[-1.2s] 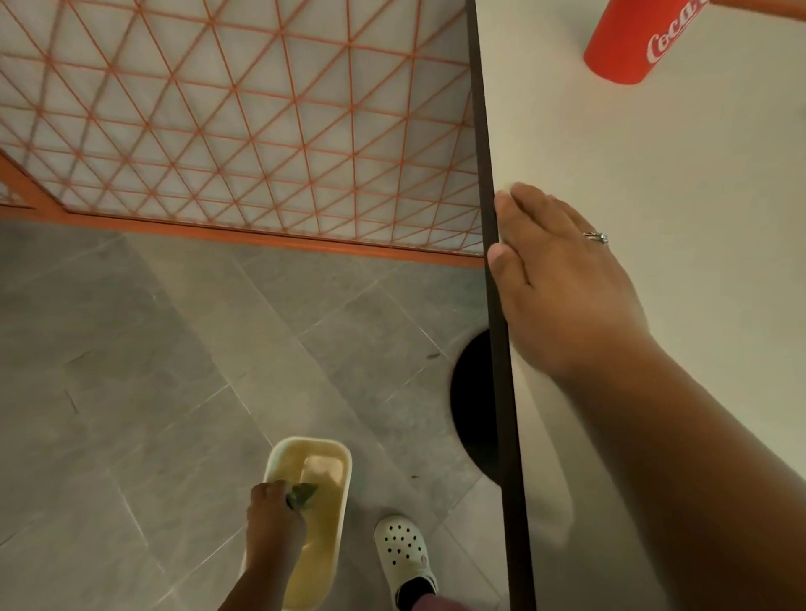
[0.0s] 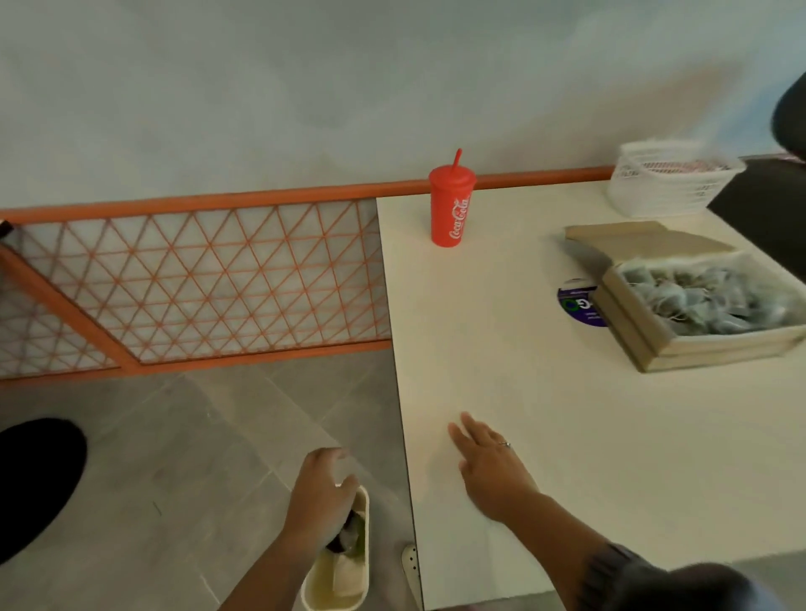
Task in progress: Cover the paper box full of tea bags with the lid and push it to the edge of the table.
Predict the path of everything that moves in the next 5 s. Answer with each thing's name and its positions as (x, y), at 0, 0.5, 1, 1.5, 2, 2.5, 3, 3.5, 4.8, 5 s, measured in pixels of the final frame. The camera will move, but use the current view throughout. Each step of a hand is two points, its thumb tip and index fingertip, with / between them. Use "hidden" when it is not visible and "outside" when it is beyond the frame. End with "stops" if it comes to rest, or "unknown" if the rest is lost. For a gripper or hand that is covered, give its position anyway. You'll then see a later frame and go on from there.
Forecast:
lidded paper box of tea bags: (693, 306) (693, 306) (693, 306) (688, 306) (648, 327) (654, 338) (649, 337) (669, 332) (640, 310) (621, 291)
left hand: (353, 469)/(348, 442) (512, 466)/(494, 420) (635, 364)/(599, 347) (659, 329)/(638, 309) (626, 364)/(603, 316) (629, 313)/(608, 298) (593, 263)/(584, 271) (596, 246)/(588, 252) (627, 343)/(647, 310) (607, 319)/(608, 294)
right hand: (461, 452)/(450, 415) (564, 474)/(550, 428) outside/(783, 360) (793, 304)/(775, 305) (750, 331)/(727, 312) (735, 284)/(716, 282) (726, 242)/(718, 244) (780, 235)/(738, 241) (717, 335)/(701, 294) (695, 311)/(680, 277)

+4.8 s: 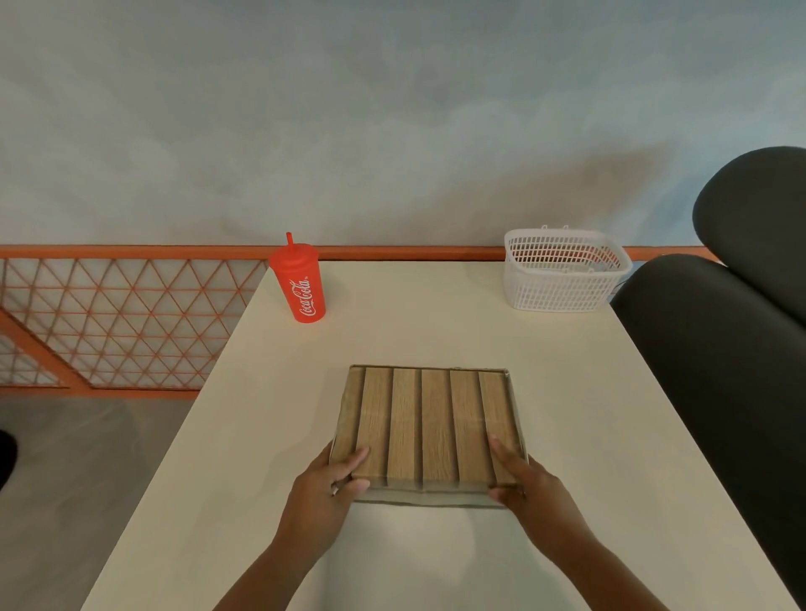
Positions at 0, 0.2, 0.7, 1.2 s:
lidded paper box of tea bags: (428, 433) (427, 404) (427, 334) (435, 290)
left hand: (366, 480)/(378, 448) (369, 443)/(377, 413) (378, 356)/(383, 338) (391, 308)/(396, 291)
right hand: (489, 484)/(488, 428) (483, 446)/(483, 400) (474, 363)/(475, 335) (477, 310)/(477, 290)

